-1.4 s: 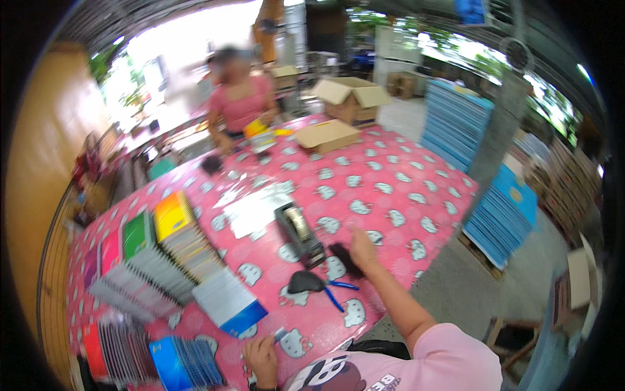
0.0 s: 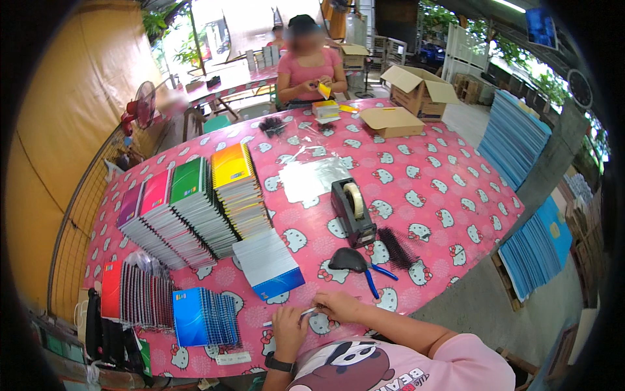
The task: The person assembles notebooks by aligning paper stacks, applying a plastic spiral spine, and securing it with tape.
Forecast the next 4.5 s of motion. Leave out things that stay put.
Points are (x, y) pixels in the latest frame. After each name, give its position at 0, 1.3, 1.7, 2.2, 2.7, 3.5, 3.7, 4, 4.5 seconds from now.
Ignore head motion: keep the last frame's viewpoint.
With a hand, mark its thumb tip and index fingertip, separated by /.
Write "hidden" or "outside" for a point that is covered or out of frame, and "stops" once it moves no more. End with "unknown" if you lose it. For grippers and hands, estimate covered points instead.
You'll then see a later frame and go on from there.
black rubber pad: (347, 260) (347, 260) (347, 260) (347, 260) (342, 260) (325, 269) (324, 270) (325, 279) (327, 310)
black spiral coil: (314, 310) (316, 311) (317, 311) (322, 312) (345, 317) (344, 309) (341, 311) (342, 311) (343, 317)
left hand: (308, 316)/(304, 311) (312, 317)/(309, 312) (313, 318)/(308, 312) (315, 318)/(311, 310) (323, 318)/(318, 312) (321, 319)/(315, 311) (321, 320)/(315, 314) (321, 322)/(312, 313) (313, 325)/(304, 314)
right hand: (315, 313)/(314, 307) (320, 313)/(316, 311) (319, 314)/(317, 308) (323, 315)/(310, 300) (344, 272)/(340, 252) (336, 285)/(328, 259) (326, 286)/(321, 261) (326, 291)/(323, 276) (332, 315)/(319, 309)

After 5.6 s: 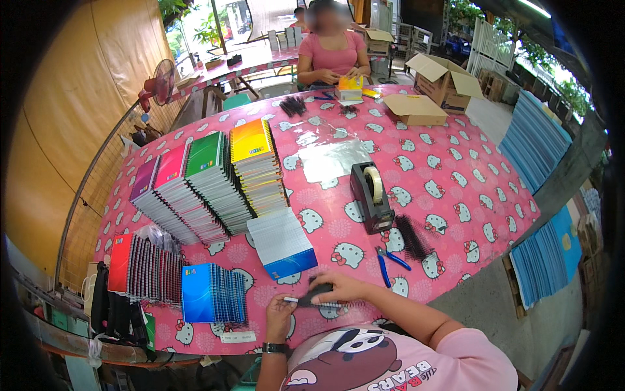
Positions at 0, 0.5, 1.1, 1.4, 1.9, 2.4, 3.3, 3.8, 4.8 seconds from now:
blue notebook: (309, 303) (319, 307) (323, 307) (321, 294) (317, 297) (319, 305) (222, 286) (197, 291) (194, 292)
blue notebook: (291, 265) (291, 265) (291, 265) (291, 265) (291, 265) (291, 265) (291, 265) (286, 268) (295, 280)
black rubber pad: (315, 293) (312, 292) (347, 272) (345, 266) stops
black spiral coil: (335, 305) (328, 309) (330, 300) (323, 285) (312, 286) (313, 291) (251, 262) (214, 289) (213, 291)
left hand: (295, 304)/(289, 295) (294, 303)/(293, 293) (297, 301)/(297, 293) (307, 291)/(304, 283) (302, 293)/(296, 283) (305, 299)/(302, 293) (194, 301)/(181, 292) (188, 312)/(177, 309) (298, 288)/(292, 281)
right hand: (316, 304)/(310, 295) (313, 302)/(306, 291) (347, 282)/(347, 255) (317, 296)/(310, 282) (311, 294)/(306, 280) (305, 302)/(311, 289) (321, 255)/(320, 234) (300, 257)/(294, 249) (301, 272)/(298, 268)

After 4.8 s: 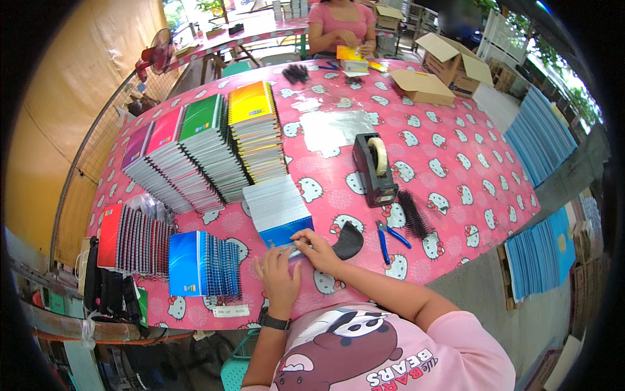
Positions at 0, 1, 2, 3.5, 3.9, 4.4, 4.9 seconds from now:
blue notebook: (291, 251) (296, 267) (296, 263) (293, 266) (294, 268) (293, 271) (307, 277)
black rubber pad: (349, 241) (349, 241) (349, 241) (349, 241) (341, 244) (334, 246) (328, 268)
black spiral coil: hidden (424, 199) (429, 200) (323, 253) (331, 267) (345, 276) (350, 280)
left hand: (294, 261)/(288, 253) (300, 270)/(304, 260) (303, 266)/(305, 255) (312, 264)/(312, 254) (322, 267)/(317, 258) (321, 277)/(315, 268) (316, 283)/(309, 275)
right hand: (297, 243)/(294, 239) (430, 189)/(428, 183) (432, 191)/(430, 185) (325, 256)/(316, 241) (345, 256)/(348, 230) (340, 258)/(334, 247) (341, 263)/(327, 265)

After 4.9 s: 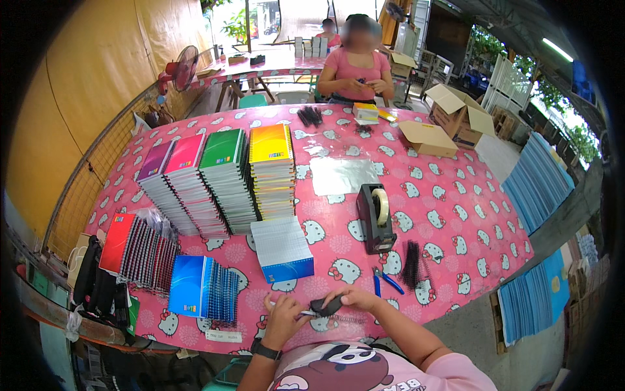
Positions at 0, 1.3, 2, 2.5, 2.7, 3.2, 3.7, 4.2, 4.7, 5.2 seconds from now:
blue notebook: (304, 313) (306, 312) (309, 311) (309, 314) (309, 313) (316, 305) (305, 297) (304, 307) (273, 306) (199, 283)
black rubber pad: (326, 306) (317, 298) (306, 300) (306, 296) (306, 298) (345, 281) (353, 276) stops
black spiral coil: (344, 320) (330, 317) (318, 312) (316, 313) (314, 313) (323, 299) (309, 287) (305, 290) (282, 295) (211, 287)
left hand: (312, 319)/(305, 311) (301, 313)/(297, 300) (285, 305)/(283, 294) (284, 304)/(285, 295) (286, 304)/(287, 295) (298, 297)/(298, 289) (295, 293)/(292, 284) (292, 296)/(289, 288) (241, 285)/(245, 283) (204, 246)/(200, 239)
right hand: (338, 303)/(325, 304) (320, 306)/(314, 300) (309, 301)/(304, 297) (308, 297)/(302, 295) (313, 299)/(304, 295) (332, 291)/(334, 271) (300, 293)/(300, 281) (295, 299)/(299, 287) (296, 282)/(293, 265) (307, 284)/(304, 275)

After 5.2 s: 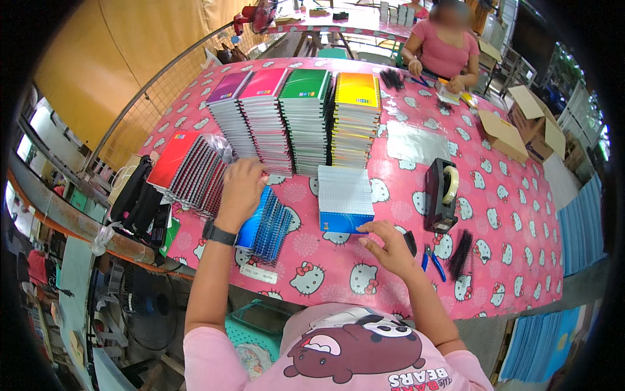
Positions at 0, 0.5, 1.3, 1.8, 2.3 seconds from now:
blue notebook: (346, 223) (342, 222) (338, 245) (349, 249) (349, 250)
left hand: (268, 177)/(264, 169) (257, 239)/(238, 187) (334, 254)/(324, 229) (345, 254)/(347, 244) (347, 253)/(350, 247)
right hand: (362, 241)/(362, 231) (356, 222)/(358, 211) (353, 242)/(354, 234) (363, 235)/(363, 227) (471, 261)/(475, 256)

